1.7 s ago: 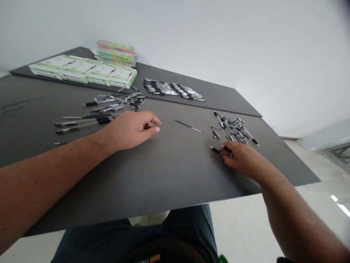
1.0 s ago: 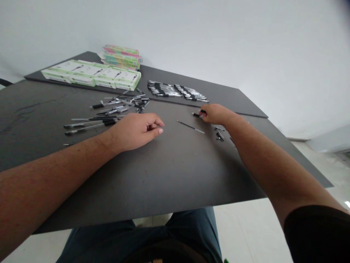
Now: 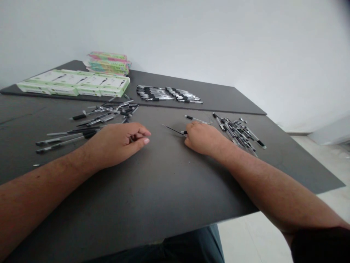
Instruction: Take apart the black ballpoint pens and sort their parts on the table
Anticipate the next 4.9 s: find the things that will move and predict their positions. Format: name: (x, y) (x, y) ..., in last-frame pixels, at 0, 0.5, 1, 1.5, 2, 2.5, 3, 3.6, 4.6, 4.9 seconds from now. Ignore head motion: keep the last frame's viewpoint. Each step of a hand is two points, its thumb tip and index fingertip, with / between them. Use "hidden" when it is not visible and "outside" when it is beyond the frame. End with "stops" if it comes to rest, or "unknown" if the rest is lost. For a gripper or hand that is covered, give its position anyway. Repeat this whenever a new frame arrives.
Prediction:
clear pen barrel with black grip: (186, 133) (174, 140) (179, 131) (176, 133) (175, 134) (176, 134) (175, 134) (168, 140) (176, 129) (176, 128)
thin black ink refill: (176, 131) (157, 135) (137, 117) (141, 121) (142, 122) (142, 122) (142, 122) (154, 135) hidden hidden
left hand: (147, 140)/(147, 137) (155, 137)/(153, 135) (134, 106)/(129, 113) (138, 109)/(134, 115) (139, 110)/(135, 115) (139, 110)/(135, 116) (139, 111)/(135, 115) (156, 144)/(161, 138) (92, 101)/(92, 91) (84, 101)/(84, 95)
right hand: (187, 137)/(186, 135) (174, 144)/(171, 141) (178, 136)/(172, 137) (178, 136)/(169, 139) (177, 137)/(169, 141) (177, 136)/(169, 140) (177, 137)/(169, 141) (168, 143)/(164, 142) (173, 131)/(174, 134) (174, 132)/(174, 135)

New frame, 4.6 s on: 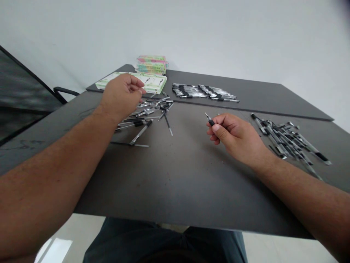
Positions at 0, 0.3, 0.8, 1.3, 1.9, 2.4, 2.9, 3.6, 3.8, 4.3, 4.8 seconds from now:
clear pen barrel with black grip: (213, 124) (212, 124) (211, 125) (210, 125) (209, 126) (208, 127) (208, 128) (206, 129) (205, 130) (204, 134) (203, 135)
small silver pen tip cone: hidden hidden hidden hidden hidden hidden hidden hidden (185, 120) (188, 121) (193, 130)
left hand: (141, 95)/(142, 86) (135, 94)/(135, 90) (152, 111)/(160, 109) (156, 111)/(162, 110) (157, 112)/(164, 110) (155, 113)/(159, 113) unknown
right hand: (209, 126)/(209, 130) (210, 127)/(209, 130) (209, 128)/(208, 131) (209, 129)/(208, 132) (207, 130)/(208, 133) (207, 130)/(207, 133) (206, 132)/(206, 133) (205, 133)/(205, 135) (204, 134)/(204, 136) (204, 137)/(202, 139) (202, 139)/(199, 140)

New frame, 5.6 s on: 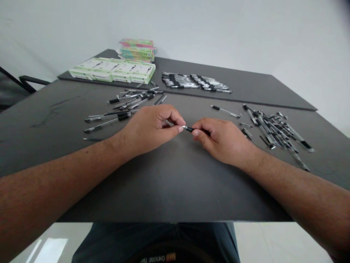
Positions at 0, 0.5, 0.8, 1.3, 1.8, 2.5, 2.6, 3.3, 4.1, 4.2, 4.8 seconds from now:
small silver pen tip cone: (183, 127) (181, 126) (180, 126) (183, 130) (178, 119) (180, 127) (181, 129) (180, 133) (182, 129) stops
left hand: (181, 128)/(181, 127) (180, 130)/(184, 126) (180, 131)/(183, 127) (181, 131)/(183, 131) (176, 120)/(173, 121) (177, 126)/(174, 130) (178, 128)/(175, 131) (179, 135)/(174, 136) (107, 96)/(110, 93) (109, 98)/(114, 95) (126, 99)/(134, 89)
right hand: (192, 132)/(190, 136) (193, 132)/(189, 135) (191, 133)/(188, 136) (191, 135)/(187, 137) (197, 128)/(195, 130) (193, 132)/(192, 135) (193, 134)/(192, 137) (193, 137)/(191, 141) (197, 135)/(193, 137) stops

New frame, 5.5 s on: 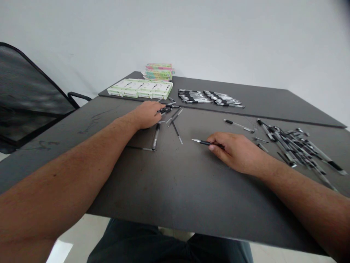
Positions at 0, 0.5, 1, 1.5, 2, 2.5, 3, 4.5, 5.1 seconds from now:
clear pen barrel with black grip: (211, 144) (210, 145) (209, 146) (210, 146) (211, 145) (218, 132) (218, 134) (215, 137) (215, 135)
small silver pen tip cone: (196, 140) (195, 142) (194, 143) (195, 143) (196, 143) (204, 126) (202, 129) (199, 134) (200, 132)
clear pen cap with black clip: hidden hidden hidden hidden (163, 111) (190, 123) (194, 128) (197, 133) (197, 132)
left hand: (160, 114)/(166, 108) (162, 115)/(168, 110) (162, 115)/(167, 111) (162, 113)/(165, 117) (161, 113)/(166, 112) (184, 125)/(185, 122) (188, 130)/(189, 128) (193, 136)/(188, 140) (190, 134)/(185, 137)
right hand: (210, 147)/(207, 148) (209, 148)/(206, 149) (208, 149)/(205, 150) (209, 149)/(206, 150) (210, 148)/(206, 149) (217, 134)/(213, 134) (217, 136)/(212, 135) (218, 140)/(215, 141) (217, 136)/(213, 138)

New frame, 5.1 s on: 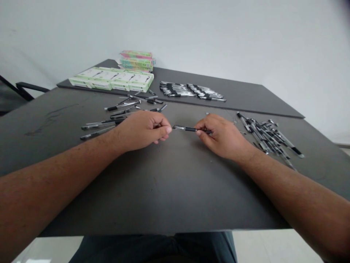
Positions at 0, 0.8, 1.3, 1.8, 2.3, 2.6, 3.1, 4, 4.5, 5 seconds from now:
clear pen barrel with black grip: (196, 130) (213, 99) hidden hidden hidden hidden hidden hidden hidden hidden
clear pen barrel with black grip: (220, 119) (220, 119) (220, 119) (237, 102) (267, 111) (263, 110) (261, 120) (209, 128) (211, 116) (199, 130)
thin black ink refill: hidden hidden hidden hidden hidden hidden hidden (225, 148) (191, 138) (177, 130)
left hand: (170, 130)/(166, 134) (169, 131)/(164, 135) (168, 129)/(164, 133) (166, 126)/(163, 129) (165, 127)/(161, 129) (165, 127)/(161, 129) (166, 128)/(162, 129) (165, 127)/(164, 130) (177, 134)/(178, 133) (182, 131)/(173, 134)
right hand: (199, 132)/(195, 133) (217, 102)/(214, 101) (219, 108)/(217, 109) (235, 105)/(233, 106) (262, 117)/(260, 120) (254, 118)/(259, 120) (254, 127)/(257, 128) (210, 134)/(213, 138) (184, 120)/(196, 127) (186, 134)/(190, 130)

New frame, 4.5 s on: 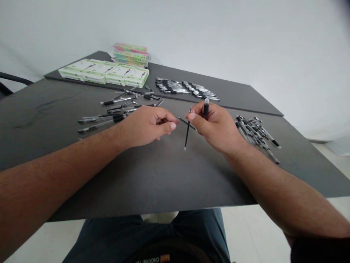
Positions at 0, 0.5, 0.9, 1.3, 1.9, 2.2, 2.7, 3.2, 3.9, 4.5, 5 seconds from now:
clear pen barrel with black grip: (206, 110) (195, 123) (186, 125) stops
thin black ink refill: (188, 131) (175, 123) (159, 101) (158, 100) (163, 106) (172, 115) (177, 120) hidden hidden hidden hidden
left hand: (175, 128)/(175, 128) (179, 124)/(171, 128) (166, 100)/(156, 97) (164, 98)/(154, 96) (168, 104)/(158, 99) (177, 116)/(169, 113) (177, 128)/(176, 122) (161, 103)/(156, 99) (150, 94)/(144, 97) (131, 97)/(130, 96) (132, 103)/(138, 103)
right hand: (182, 114)/(192, 121) (183, 127)/(187, 123) (189, 128)/(188, 128) (189, 128)/(188, 128) (188, 128)/(186, 128) (188, 128)/(186, 128) (185, 130)/(184, 129) (187, 128)/(187, 128) (189, 126)/(189, 127) (189, 127)/(189, 127) (188, 129)/(187, 129)

